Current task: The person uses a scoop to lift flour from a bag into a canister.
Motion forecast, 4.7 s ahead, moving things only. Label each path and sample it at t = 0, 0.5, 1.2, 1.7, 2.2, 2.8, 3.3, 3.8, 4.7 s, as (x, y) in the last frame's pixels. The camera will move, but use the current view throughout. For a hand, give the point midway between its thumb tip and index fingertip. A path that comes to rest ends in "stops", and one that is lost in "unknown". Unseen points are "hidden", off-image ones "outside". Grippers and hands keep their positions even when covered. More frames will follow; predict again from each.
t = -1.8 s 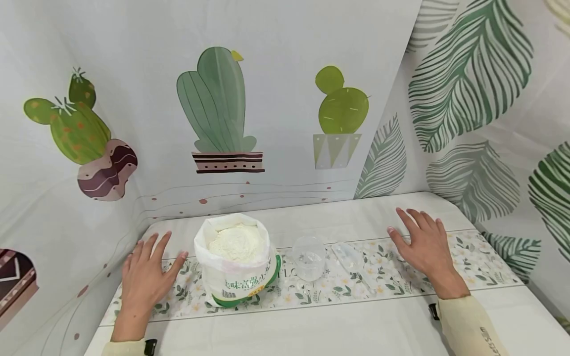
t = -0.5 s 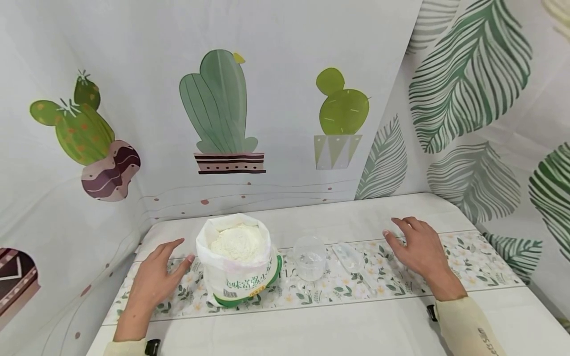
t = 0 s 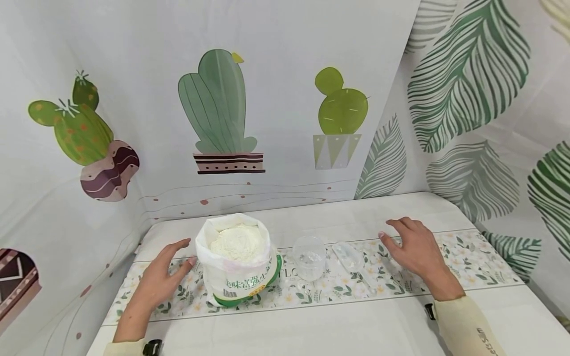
clear plastic scoop: (351, 261) (351, 261) (351, 261) (351, 261) (351, 261) (351, 261) (353, 261) (354, 261) (358, 251)
left hand: (192, 249) (199, 256) (206, 264) (216, 263) stops
right hand: (388, 229) (379, 235) (367, 250) (367, 267) (369, 277) (368, 278) (368, 276) (369, 273) (377, 259)

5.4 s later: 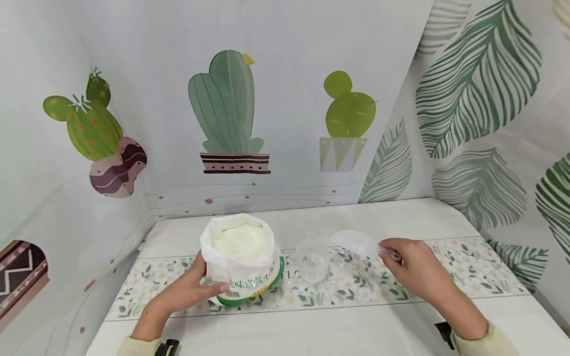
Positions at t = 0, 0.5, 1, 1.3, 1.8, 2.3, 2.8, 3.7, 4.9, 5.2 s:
clear plastic scoop: (360, 244) (348, 235) (336, 230) (326, 229) (312, 230) (299, 233) (284, 235) (270, 238) (257, 243) (255, 243)
right hand: (381, 251) (371, 242) (358, 234) (348, 232) (333, 232) (319, 235) (302, 238) (289, 244) (281, 241) (277, 241)

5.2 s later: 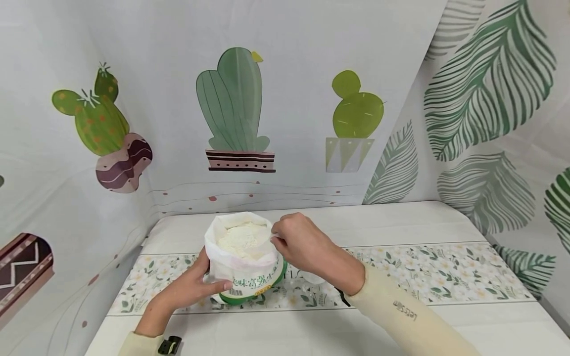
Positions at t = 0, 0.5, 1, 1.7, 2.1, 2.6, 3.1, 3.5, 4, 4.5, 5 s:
clear plastic scoop: (260, 242) (256, 243) (254, 243) (256, 241) (260, 239) (262, 236) (267, 233) (271, 231) (281, 230) (294, 229) (307, 229)
right hand: (282, 241) (275, 245) (269, 247) (268, 242) (273, 237) (278, 233) (285, 227) (289, 226) (301, 224) (316, 224) (332, 226)

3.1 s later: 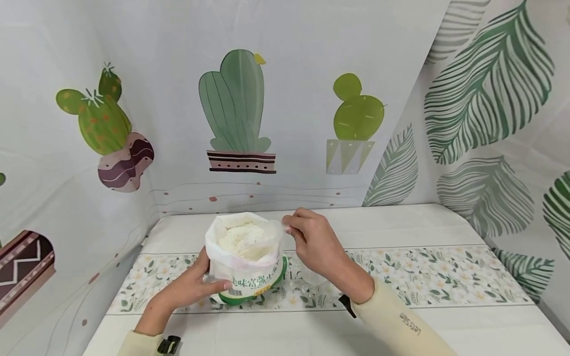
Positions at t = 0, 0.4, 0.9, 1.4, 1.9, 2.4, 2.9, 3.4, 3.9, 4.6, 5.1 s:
clear plastic scoop: (268, 233) (272, 232) (281, 230) (294, 229) (308, 229) (318, 230) (325, 229) (331, 230) (337, 231) (339, 236) (335, 240)
right hand: (285, 228) (290, 226) (301, 224) (316, 225) (332, 226) (344, 227) (351, 226) (356, 225) (361, 226) (358, 230) (353, 233)

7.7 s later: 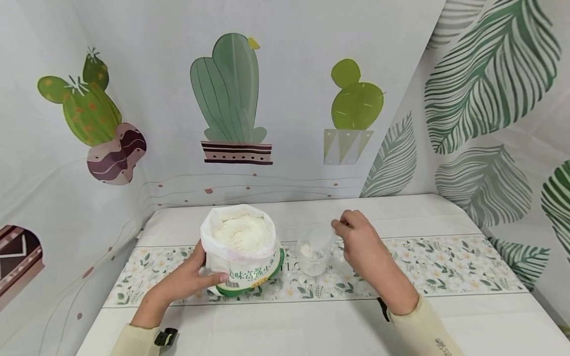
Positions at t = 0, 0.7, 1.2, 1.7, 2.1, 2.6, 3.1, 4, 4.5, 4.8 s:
clear plastic scoop: (322, 238) (330, 231) (328, 224) (312, 216) (297, 214) (281, 217) (273, 222) (262, 228) (259, 228) (258, 230)
right hand: (343, 228) (350, 222) (349, 218) (334, 211) (316, 212) (297, 216) (287, 218) (275, 221) (271, 221) (268, 221)

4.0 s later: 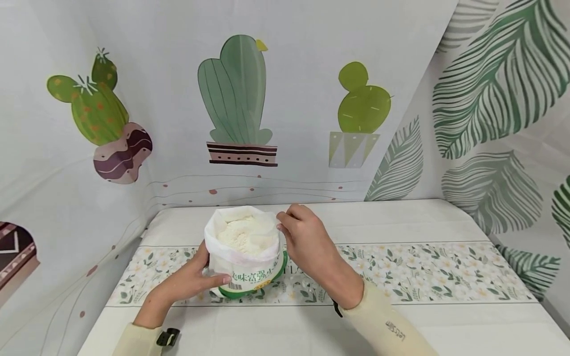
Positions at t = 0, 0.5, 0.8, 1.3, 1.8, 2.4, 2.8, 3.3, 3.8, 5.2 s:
clear plastic scoop: (266, 230) (263, 230) (262, 232) (258, 233) (252, 235) (247, 234) (244, 235) (245, 234) (249, 231) (267, 224)
right hand: (280, 224) (275, 223) (272, 223) (267, 224) (261, 223) (254, 224) (250, 225) (252, 223) (259, 221) (284, 218)

